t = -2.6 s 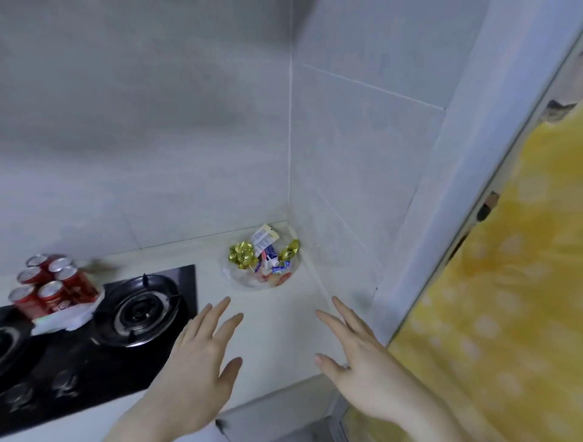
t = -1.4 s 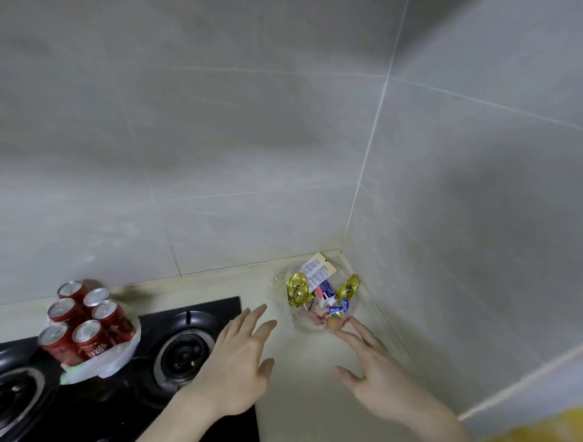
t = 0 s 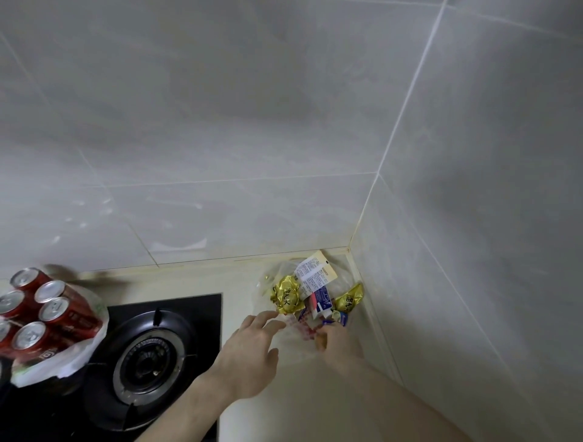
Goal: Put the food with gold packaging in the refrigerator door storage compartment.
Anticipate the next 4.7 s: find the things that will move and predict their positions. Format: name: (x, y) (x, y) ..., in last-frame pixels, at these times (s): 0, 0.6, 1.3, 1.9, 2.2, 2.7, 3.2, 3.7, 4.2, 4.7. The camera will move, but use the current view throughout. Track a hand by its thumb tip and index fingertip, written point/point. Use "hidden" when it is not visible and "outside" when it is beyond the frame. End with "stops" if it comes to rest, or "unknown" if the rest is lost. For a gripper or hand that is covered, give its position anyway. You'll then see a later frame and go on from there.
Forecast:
brown egg: (322, 340) (320, 339) (302, 323) (271, 314) (267, 308) (272, 308) (280, 316) (276, 327) (246, 337) (277, 401)
gold foil food packet: (349, 299) (349, 299) (349, 299) (345, 301) (340, 303) (342, 303) (350, 307) (338, 319) (319, 340) outside
left hand: (274, 344)/(286, 316) (272, 340)/(287, 313) (308, 338)/(305, 299) (281, 324)/(279, 299) (278, 318)/(275, 293) (282, 318)/(278, 293) (293, 327)/(289, 300) (291, 338)/(283, 311) (257, 353)/(250, 330) (281, 435)/(290, 400)
right hand: (322, 340)/(318, 338) (324, 339)/(322, 335) (306, 317)/(298, 321) (344, 309)/(346, 291) (352, 294)/(343, 288) (360, 288)/(352, 289) (365, 309)/(357, 301) (356, 318)/(350, 313) (332, 343)/(326, 336) outside

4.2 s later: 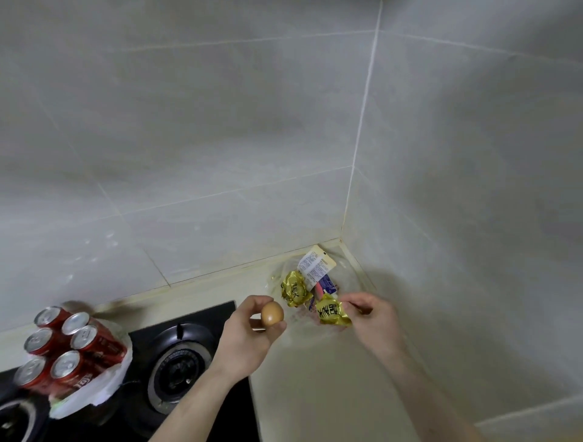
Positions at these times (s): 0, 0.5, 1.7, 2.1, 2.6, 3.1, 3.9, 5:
brown egg: (271, 314) (309, 355) hidden hidden hidden hidden hidden hidden
gold foil food packet: (332, 311) (380, 395) hidden hidden hidden hidden hidden hidden
left hand: (284, 323)/(274, 305) (319, 373)/(320, 343) unknown
right hand: (343, 306)/(338, 299) (400, 394)/(393, 390) unknown

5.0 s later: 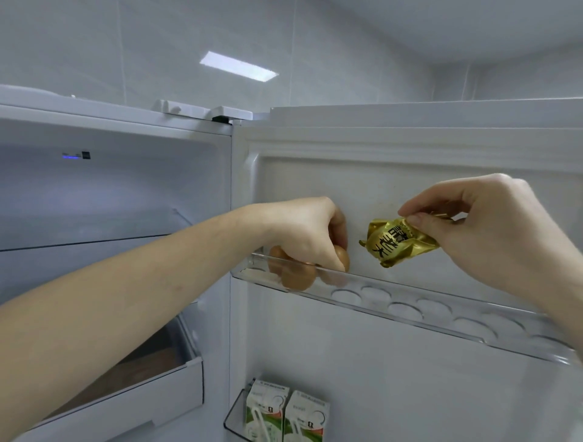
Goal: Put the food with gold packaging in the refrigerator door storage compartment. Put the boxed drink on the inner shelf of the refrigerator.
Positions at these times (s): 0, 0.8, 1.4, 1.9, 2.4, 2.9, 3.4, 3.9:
gold foil food packet: (399, 240) (390, 256) (397, 274) (396, 275) (396, 275) hidden hidden hidden
left hand: (337, 283)/(337, 254) (349, 255)/(340, 234) (339, 249)/(342, 239) (340, 245)/(344, 237) (190, 404)/(204, 384) outside unknown
right hand: (411, 218)/(402, 219) (399, 234)/(392, 236) (425, 251)/(394, 253) (422, 242)/(391, 245) outside/(248, 430) outside outside unknown

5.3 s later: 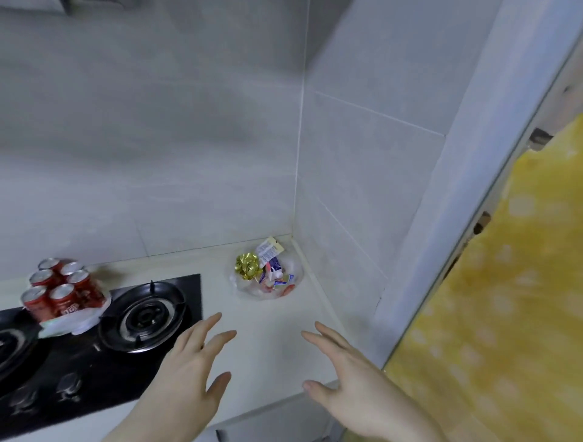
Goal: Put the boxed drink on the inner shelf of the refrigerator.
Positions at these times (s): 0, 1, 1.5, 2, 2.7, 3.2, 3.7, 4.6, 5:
gold foil food packet: (248, 265) (248, 265) (248, 265) (248, 265) (246, 258) (242, 255) (233, 250) (215, 253) (193, 263)
pink and navy drink carton: (273, 268) (273, 268) (273, 268) (273, 268) (273, 268) (273, 268) (272, 263) (278, 255) (243, 261)
left hand: (227, 380)/(236, 336) (49, 321)/(58, 290) (143, 279)/(158, 256) (242, 272)/(253, 266) (264, 259)/(260, 251) (257, 251)/(259, 256) (226, 252)/(232, 242) (202, 260)/(213, 244) (173, 274)/(189, 253)
right hand: (304, 377)/(302, 325) (113, 299)/(117, 272) (197, 278)/(203, 258) (267, 276)/(266, 264) (280, 272)/(276, 267) (281, 276)/(278, 267) (264, 263)/(274, 262) (280, 254)/(283, 262) (243, 257)/(252, 249)

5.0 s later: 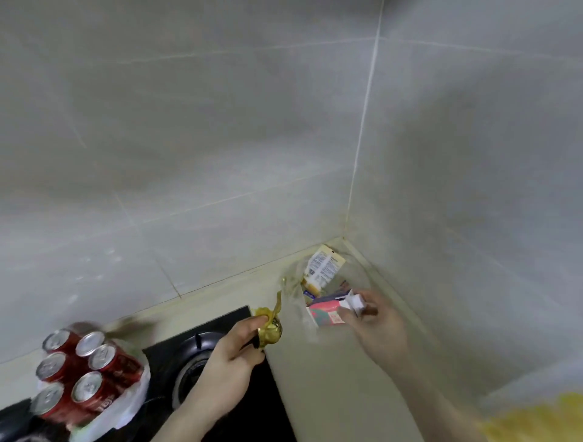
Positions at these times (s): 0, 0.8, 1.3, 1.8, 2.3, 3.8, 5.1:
gold foil food packet: (269, 327) outside hidden hidden hidden hidden hidden
pink and navy drink carton: (332, 309) outside hidden hidden hidden hidden hidden
left hand: (255, 362)/(270, 324) outside unknown

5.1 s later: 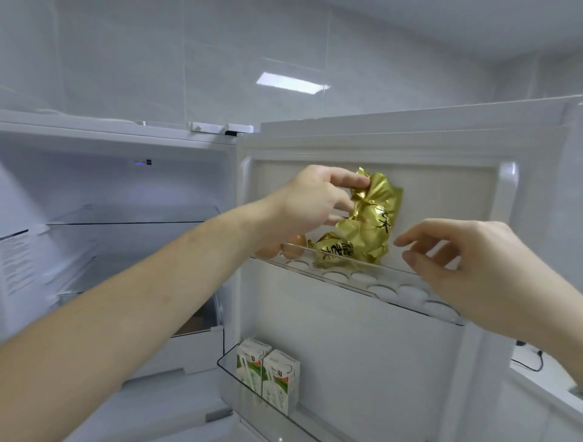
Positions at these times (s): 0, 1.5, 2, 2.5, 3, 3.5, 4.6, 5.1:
gold foil food packet: (372, 219) (352, 252) (364, 239) (362, 242) (371, 243) (354, 251) (375, 247) (368, 247)
left hand: (341, 211)/(365, 188) (249, 238)/(280, 223) (254, 236)/(286, 221) (231, 241)/(262, 226) (219, 244)/(252, 230) (208, 244)/(241, 230) (258, 236)/(290, 225) (143, 328)/(166, 283)
right hand: (405, 253)/(396, 256) (343, 247)/(341, 223) (357, 227)/(358, 206) (367, 212)/(358, 209) (381, 213)/(372, 193) (339, 218)/(344, 202) (379, 210)/(365, 194) (213, 333)/(209, 291)

